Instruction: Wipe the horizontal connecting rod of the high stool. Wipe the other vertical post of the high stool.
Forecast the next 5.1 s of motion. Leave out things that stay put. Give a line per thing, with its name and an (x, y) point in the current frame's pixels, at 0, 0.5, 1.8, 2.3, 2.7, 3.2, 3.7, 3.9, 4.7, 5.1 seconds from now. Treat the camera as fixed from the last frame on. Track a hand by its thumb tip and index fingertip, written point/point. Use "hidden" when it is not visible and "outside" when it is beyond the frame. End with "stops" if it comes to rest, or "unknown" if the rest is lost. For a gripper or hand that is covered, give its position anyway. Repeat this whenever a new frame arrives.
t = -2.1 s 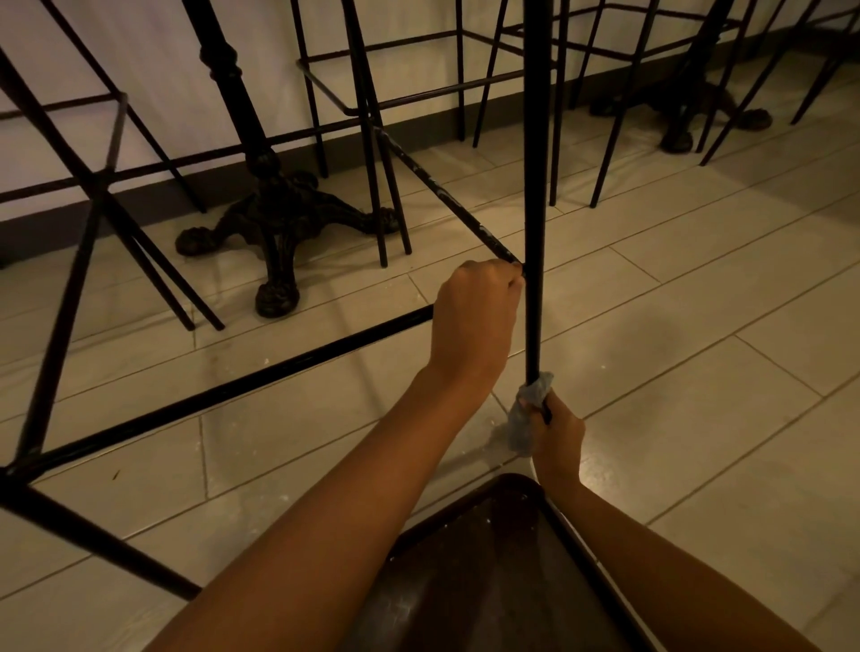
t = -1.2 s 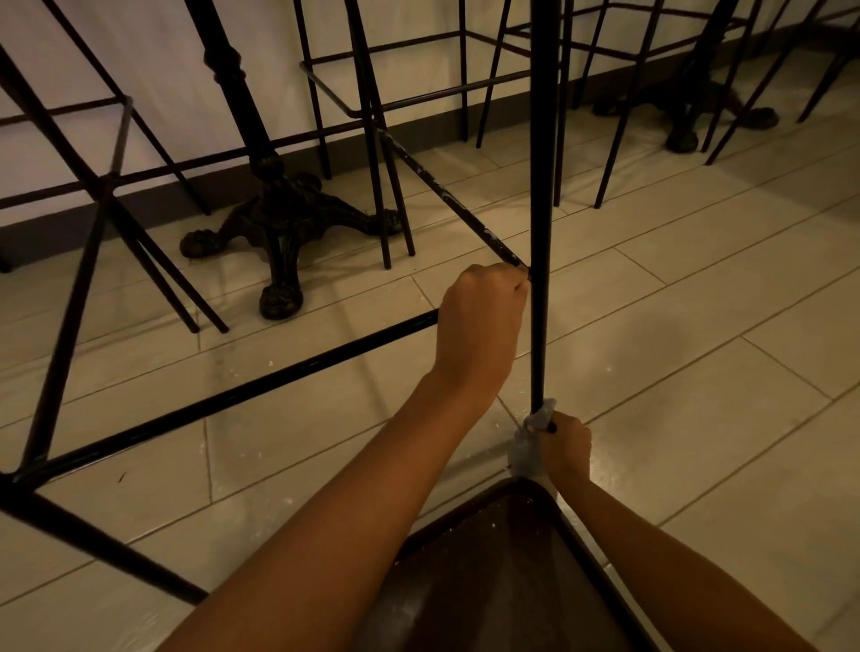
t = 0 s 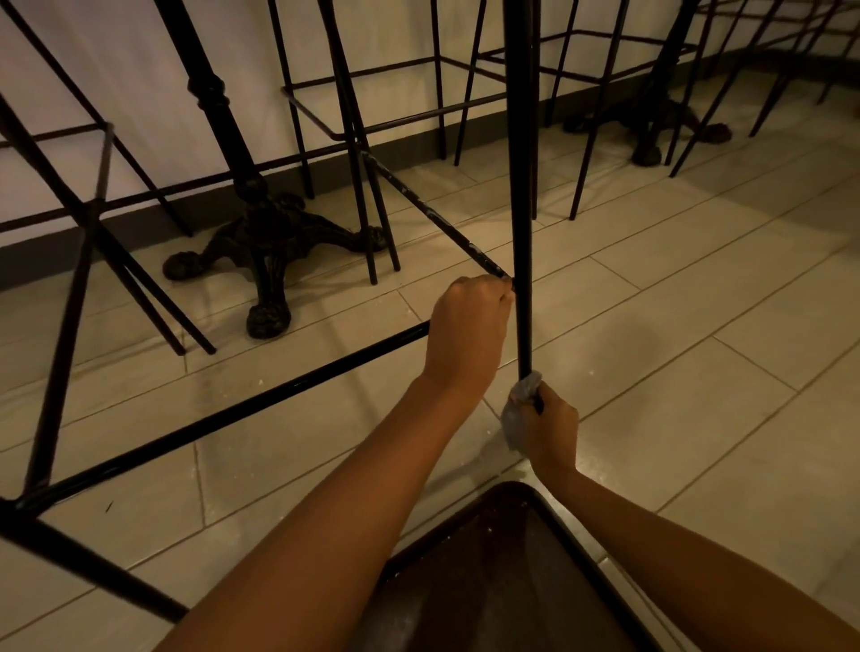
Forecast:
gray cleaning rag: (519, 410) (521, 325) (602, 141) outside outside outside (516, 153) (521, 211) (522, 252) (512, 272)
left hand: (514, 282)/(514, 283) (508, 281)/(512, 285) (586, 3)/(600, 27) outside outside outside (499, 156)/(466, 154) (512, 219)/(464, 204) (531, 229)/(493, 256) (525, 236)/(478, 243)
right hand: (526, 399)/(518, 407) (531, 308)/(517, 298) (644, 116)/(616, 176) outside outside outside (490, 129)/(490, 129) (498, 201)/(502, 179) (543, 239)/(471, 257) (524, 265)/(485, 289)

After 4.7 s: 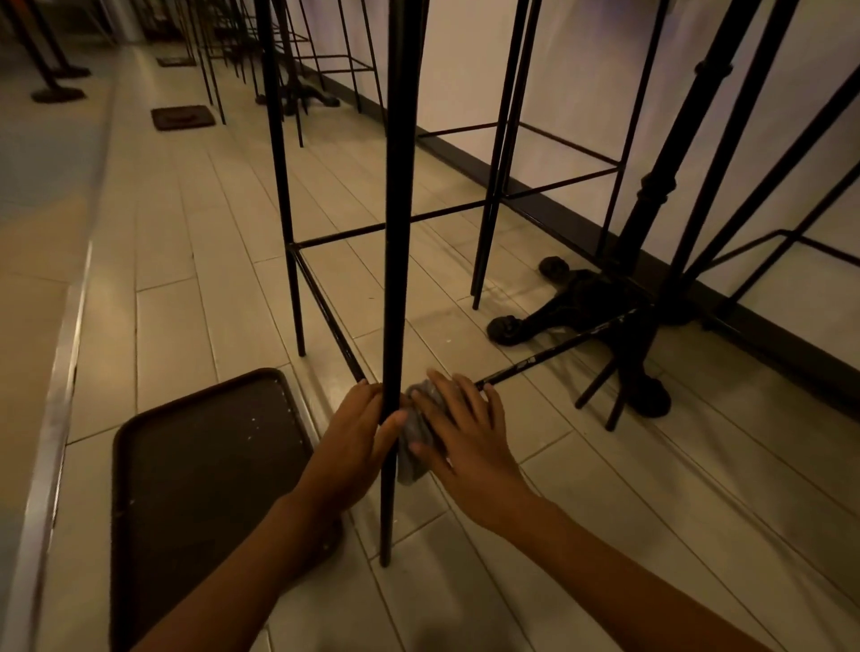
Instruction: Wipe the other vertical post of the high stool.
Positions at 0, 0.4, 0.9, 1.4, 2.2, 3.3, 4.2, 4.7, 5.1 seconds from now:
gray cleaning rag: (417, 428) (410, 430) (428, 422) (434, 417) (464, 406) (479, 391) (493, 386) (519, 378) (535, 374)
left hand: (407, 412)/(416, 404) (405, 409)/(407, 378) (405, 410)/(401, 377) (408, 410)/(411, 397) (412, 412)/(405, 415) (463, 421)/(464, 365) (471, 408)/(464, 385) (470, 398)/(457, 400) (472, 395)/(460, 403)
right hand: (411, 433)/(410, 383) (397, 426)/(395, 408) (405, 425)/(402, 395) (427, 421)/(430, 390) (470, 392)/(461, 378) (492, 408)/(477, 369) (508, 394)/(495, 365) (525, 378)/(523, 351) (542, 374)/(542, 346)

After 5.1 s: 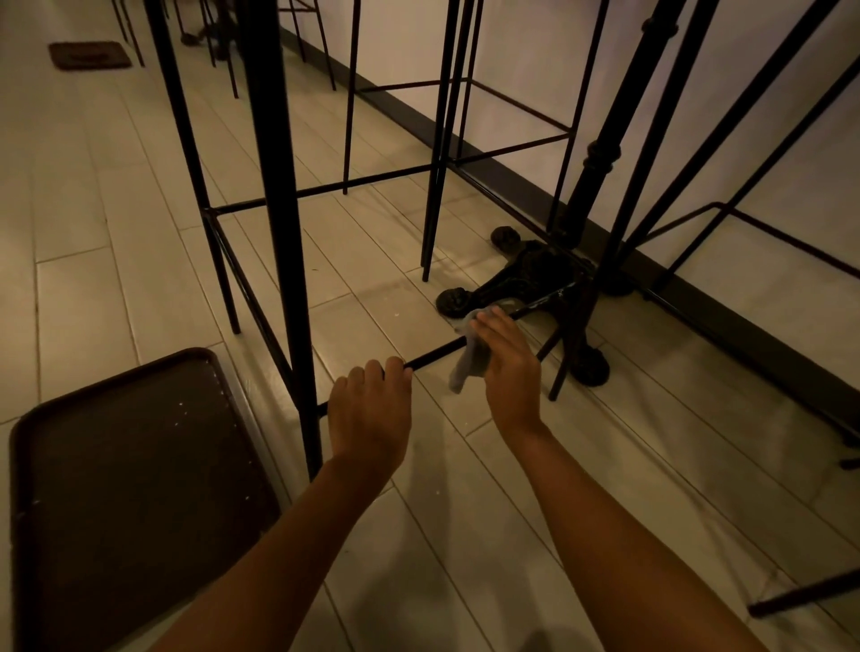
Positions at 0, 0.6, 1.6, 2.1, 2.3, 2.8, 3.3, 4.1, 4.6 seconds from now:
gray cleaning rag: (470, 350) (486, 344) (509, 336) (510, 334) (509, 332) (505, 334) (513, 332) (550, 311) (553, 305)
left hand: (402, 375)/(391, 382) (400, 376)/(390, 382) (399, 379)/(392, 384) (409, 375)/(397, 361) (439, 372)/(440, 331) (478, 341)/(482, 315) (488, 334)/(484, 313) (500, 324)/(483, 317) (481, 334)/(491, 312)
right hand: (478, 350)/(478, 321) (488, 335)/(481, 319) (519, 332)/(514, 298) (508, 350)/(512, 303) (517, 341)/(517, 297) (515, 340)/(515, 298) (526, 330)/(524, 294) (579, 288)/(569, 269) (572, 293)/(576, 275)

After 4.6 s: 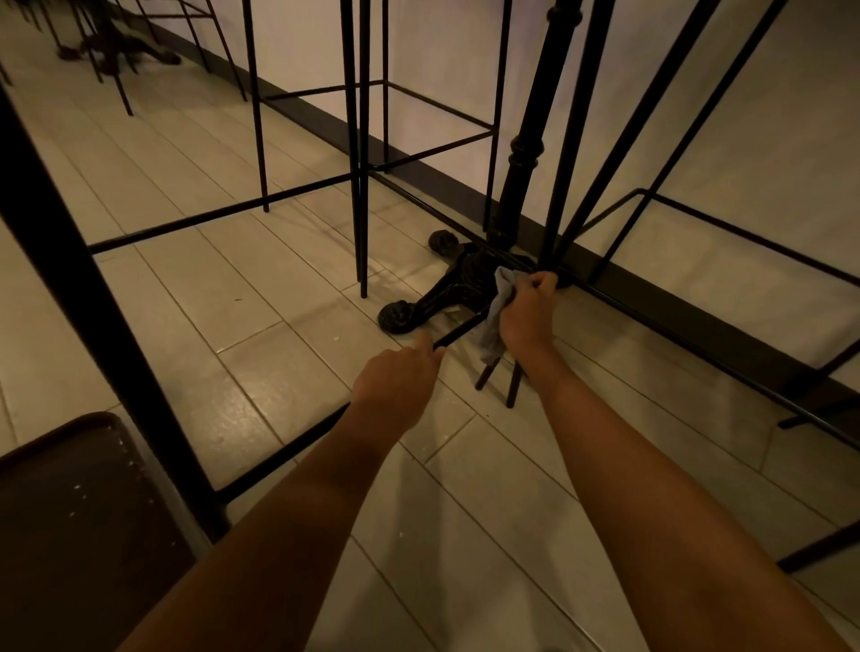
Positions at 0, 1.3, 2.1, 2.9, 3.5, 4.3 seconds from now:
gray cleaning rag: (497, 315) (485, 334) (469, 339) (480, 344) (476, 349) (476, 382)
left hand: (422, 361)/(430, 333) (441, 348)/(425, 337) (441, 346)/(424, 342) (441, 348)/(425, 341) (440, 346)/(424, 341) (448, 349)/(445, 313)
right hand: (514, 300)/(516, 280) (505, 295)/(504, 282) (489, 305)/(480, 296) (494, 320)/(475, 317) (484, 323)/(464, 312) (505, 343)/(510, 336)

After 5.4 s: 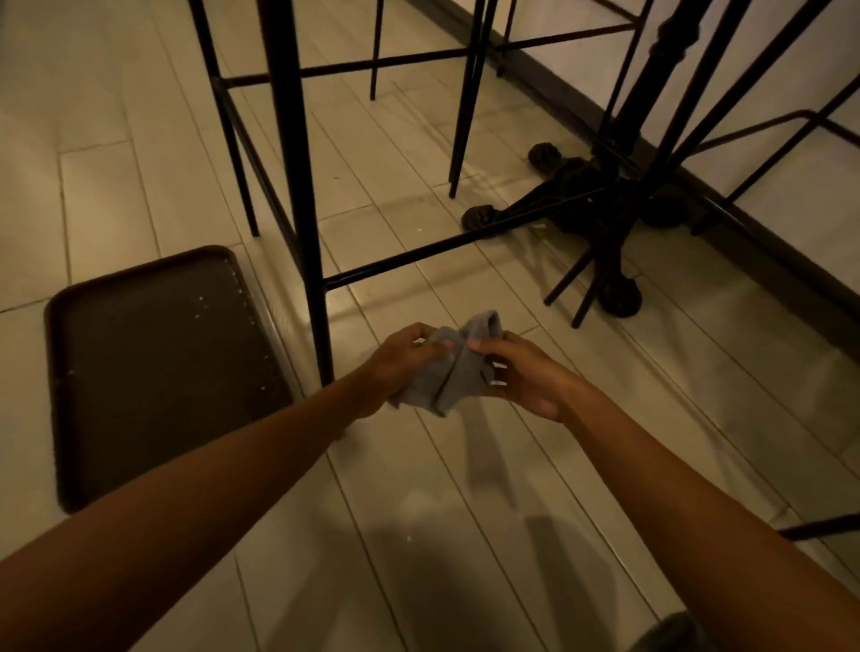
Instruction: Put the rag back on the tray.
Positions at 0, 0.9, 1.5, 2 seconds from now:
gray cleaning rag: (451, 364) (189, 387) (159, 365) (201, 372)
left hand: (453, 339)/(450, 343) (191, 370)/(218, 369) (148, 349)/(170, 328) (179, 355)/(195, 334)
right hand: (467, 346)/(461, 338) (228, 390)/(232, 367) (191, 370)/(199, 367) (215, 379)/(245, 372)

